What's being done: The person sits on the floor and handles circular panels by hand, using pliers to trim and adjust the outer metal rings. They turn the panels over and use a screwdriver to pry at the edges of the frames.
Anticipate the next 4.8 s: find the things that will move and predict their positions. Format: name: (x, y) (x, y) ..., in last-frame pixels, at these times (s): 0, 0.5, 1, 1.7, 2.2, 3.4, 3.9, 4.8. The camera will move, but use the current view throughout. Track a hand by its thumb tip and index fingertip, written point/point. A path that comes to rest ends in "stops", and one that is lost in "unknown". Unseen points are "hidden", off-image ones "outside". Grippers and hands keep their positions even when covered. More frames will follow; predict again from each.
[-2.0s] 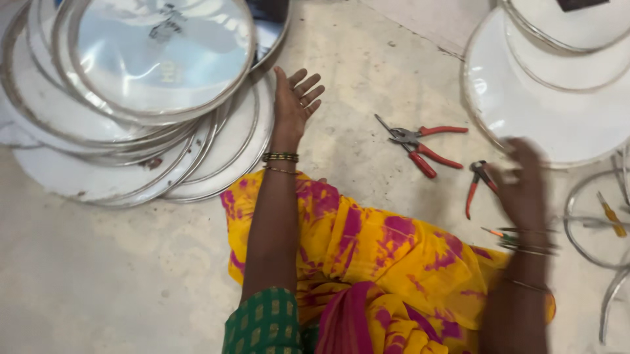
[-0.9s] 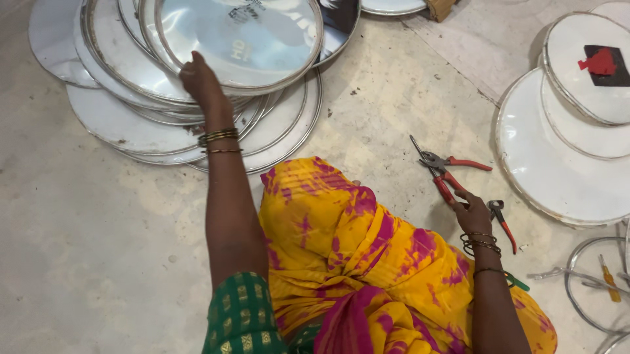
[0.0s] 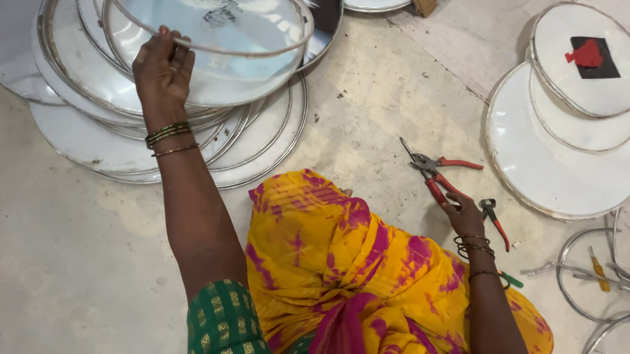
translucent plastic rim strip: (212, 12) outside (394, 127) (415, 151) (415, 147) (417, 150) (402, 146) (402, 133)
left hand: (164, 29)/(166, 34) outside (454, 83)/(452, 79) (478, 144)/(470, 121) (478, 149)/(475, 126) (474, 151)/(481, 148) (466, 145)/(466, 145) (422, 112)/(428, 115)
right hand: (443, 204)/(448, 195) (441, 205)/(447, 194) (494, 185)/(506, 168) (491, 169)/(506, 154) (501, 164)/(499, 160) (495, 171)/(503, 165) (494, 161)/(495, 148) (463, 161)/(460, 153)

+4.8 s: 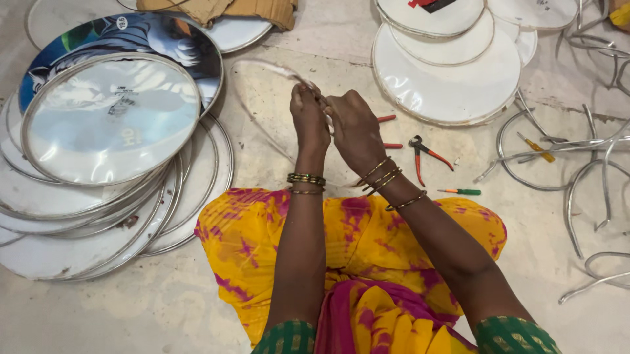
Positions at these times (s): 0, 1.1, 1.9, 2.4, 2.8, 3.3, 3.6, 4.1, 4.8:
translucent plastic rim strip: (295, 118) (341, 122) (221, 102) (226, 98) (239, 93) (266, 65) outside (441, 54) (436, 32)
thin dark wire hoop: hidden (493, 101) (464, 102) outside hidden hidden hidden hidden hidden
left hand: (307, 94)/(313, 94) (255, 184)/(253, 185) (186, 135)/(202, 135) (205, 131)/(222, 139) (229, 123)/(242, 126) (239, 126)/(258, 125) (252, 121)/(265, 123) (258, 121)/(267, 123) (250, 116)/(261, 119)
right hand: (329, 113)/(326, 108) (553, 59)/(548, 63) (545, 27)/(532, 27) outside (278, 178)/(272, 154) (325, 121)/(326, 121) (422, 73)/(425, 69) (465, 64)/(474, 64) (396, 150)/(401, 134)

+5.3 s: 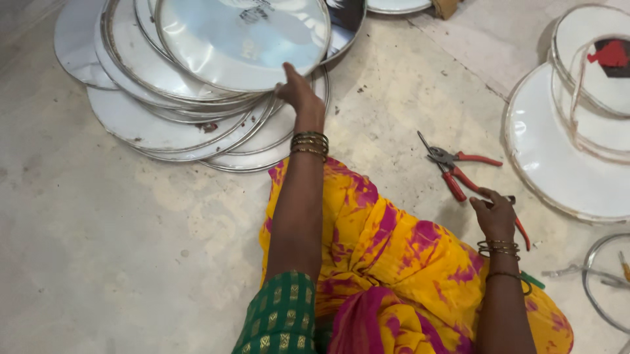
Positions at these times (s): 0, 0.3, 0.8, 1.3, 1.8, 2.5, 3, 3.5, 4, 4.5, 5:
large white round panel with black stamp: (242, 29) (241, 26) (243, 21) outside (399, 1) (467, 93) (465, 93) (465, 97) (449, 63) (475, 65) (461, 71)
left hand: (287, 61)/(281, 86) (263, 75)/(267, 92) (265, 72)/(254, 81) (305, 44)/(296, 39) (338, 54)/(328, 41) (381, 82)/(399, 73) (378, 86)/(397, 75) (380, 87)/(400, 75) (365, 77)/(363, 76) (388, 96)/(384, 86) (388, 98)/(385, 88)
right hand: (470, 199)/(480, 190) (472, 200)/(479, 192) (471, 200)/(478, 192) (471, 201)/(477, 192) (467, 200)/(472, 191) (467, 196)/(473, 187) (467, 196)/(472, 186) (467, 197)/(474, 186) (468, 196)/(474, 187) (531, 184)/(523, 166) (518, 185)/(532, 166)

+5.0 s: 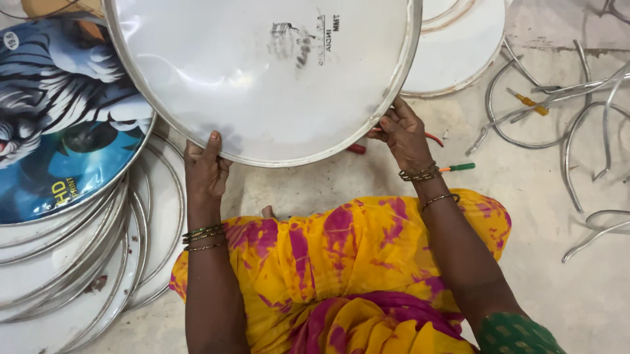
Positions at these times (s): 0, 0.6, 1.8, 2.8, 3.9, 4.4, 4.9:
large white round panel with black stamp: (264, 51) (279, 54) (310, 44) (314, 37) (320, 44) (256, 83) (181, 100)
left hand: (216, 134)/(210, 122) (216, 132)/(210, 123) (155, 138)/(227, 128) (162, 139)/(226, 119) (158, 133)/(129, 102) (136, 146)/(143, 115) (105, 156)/(132, 141)
right hand: (382, 119)/(384, 90) (382, 119)/(394, 83) (400, 117)/(414, 92) (397, 120)/(408, 88) outside unknown

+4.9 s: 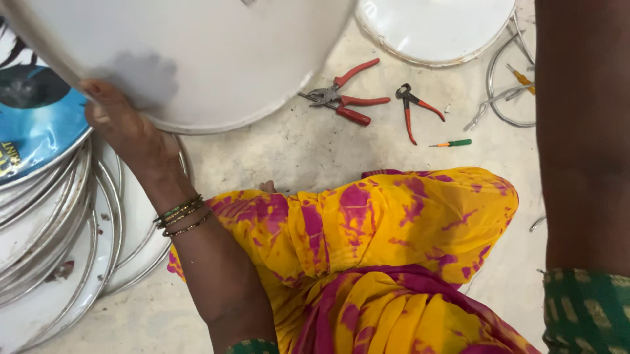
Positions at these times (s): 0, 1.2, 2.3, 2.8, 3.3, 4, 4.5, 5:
large white round panel with black stamp: (187, 34) (183, 20) (177, 26) (177, 41) (196, 45) stops
red-handled combination pliers: (338, 93) (356, 87) (368, 80) (338, 109) (333, 114) (330, 117) stops
left hand: (89, 90)/(119, 78) (61, 106)/(66, 67) (73, 99)/(82, 73) (55, 94)/(74, 61) (69, 90)/(90, 68) (71, 90)/(95, 66) stops

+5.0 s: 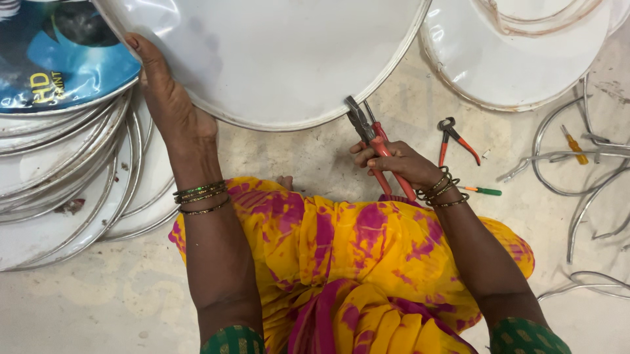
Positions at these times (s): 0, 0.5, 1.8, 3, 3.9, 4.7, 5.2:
large white round panel with black stamp: (264, 34) (261, 35) (265, 37) outside (590, 173) (507, 230) (536, 248)
red-handled combination pliers: (372, 141) (374, 140) (365, 142) (384, 127) (405, 118) hidden hidden
left hand: (134, 46)/(161, 23) (128, 45)/(155, 22) (147, 44)/(179, 38) (76, 57)/(9, 15) (529, 158)/(549, 143) (486, 287)/(487, 284) (509, 271)/(527, 267)
right hand: (371, 161)/(360, 161) (375, 166)/(358, 162) (364, 156)/(357, 151) (377, 154)/(386, 141) (391, 138)/(392, 143) (381, 151)/(388, 158) (390, 127)/(393, 140)

